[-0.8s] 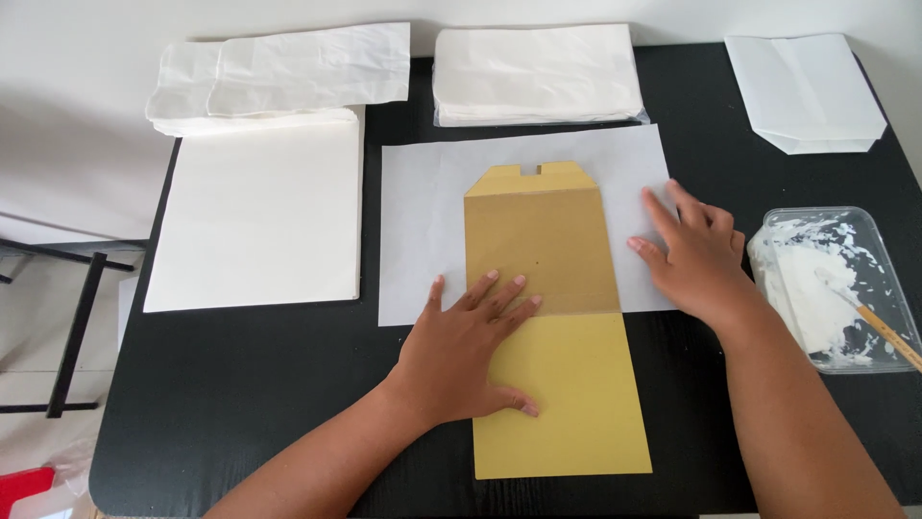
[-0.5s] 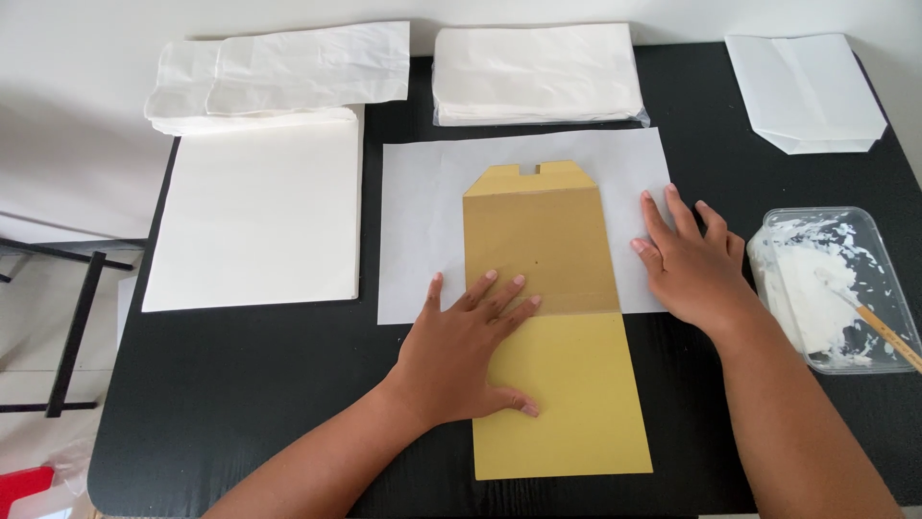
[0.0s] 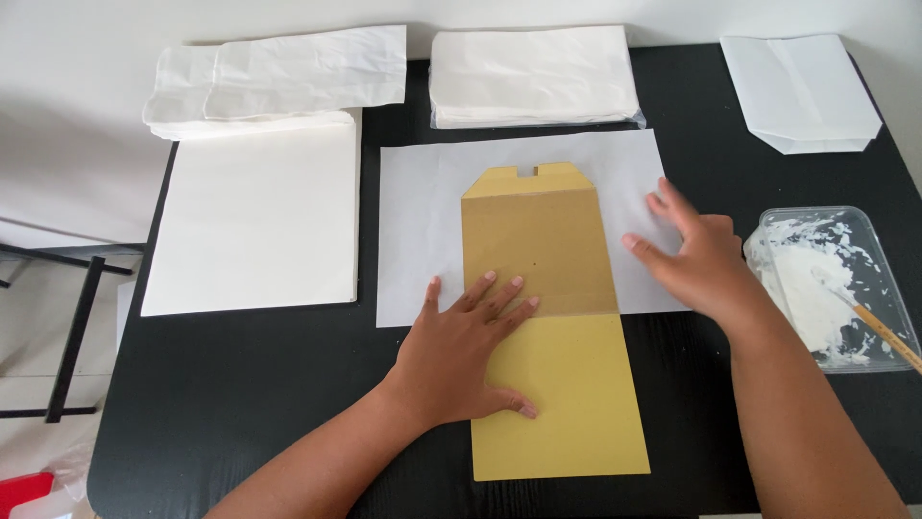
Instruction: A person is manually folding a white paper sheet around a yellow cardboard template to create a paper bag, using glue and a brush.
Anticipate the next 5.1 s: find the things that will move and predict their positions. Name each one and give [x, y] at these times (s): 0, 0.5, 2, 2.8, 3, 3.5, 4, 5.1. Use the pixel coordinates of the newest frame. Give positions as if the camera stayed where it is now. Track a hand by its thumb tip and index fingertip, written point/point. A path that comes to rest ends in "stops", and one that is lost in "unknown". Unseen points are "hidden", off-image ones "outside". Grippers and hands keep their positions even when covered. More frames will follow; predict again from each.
white paper sheet: [519, 226] [513, 225] [504, 226] [497, 225] [495, 224] [493, 222] [493, 222] [503, 238]
left hand: [536, 417]/[534, 300] [536, 416]/[534, 301] [557, 272]/[533, 192] [529, 230]/[518, 184] [545, 243]/[538, 189] [546, 258]/[536, 199] [543, 261]/[533, 197] [604, 329]/[627, 280]
right hand: [633, 239]/[663, 179] [663, 201]/[657, 185] [617, 229]/[597, 209] [577, 270]/[568, 231] [572, 278]/[568, 240] [605, 339]/[614, 265] [577, 372]/[595, 303] [597, 384]/[613, 317]

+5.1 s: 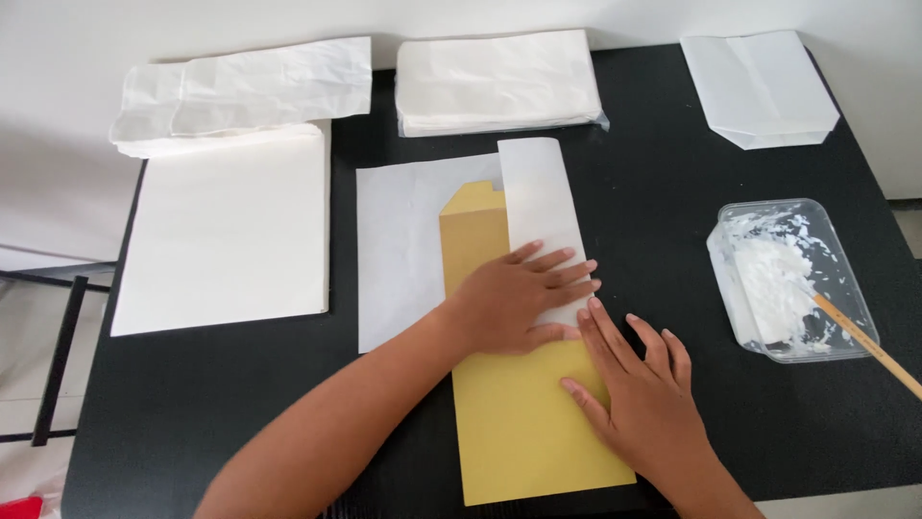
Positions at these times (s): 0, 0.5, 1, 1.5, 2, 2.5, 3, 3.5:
left hand: [573, 331]/[595, 282] [571, 208]/[579, 157] [589, 301]/[605, 235] [570, 179]/[570, 135] [572, 348]/[590, 286] [557, 205]/[550, 150] [582, 308]/[593, 231] [589, 210]/[573, 143]

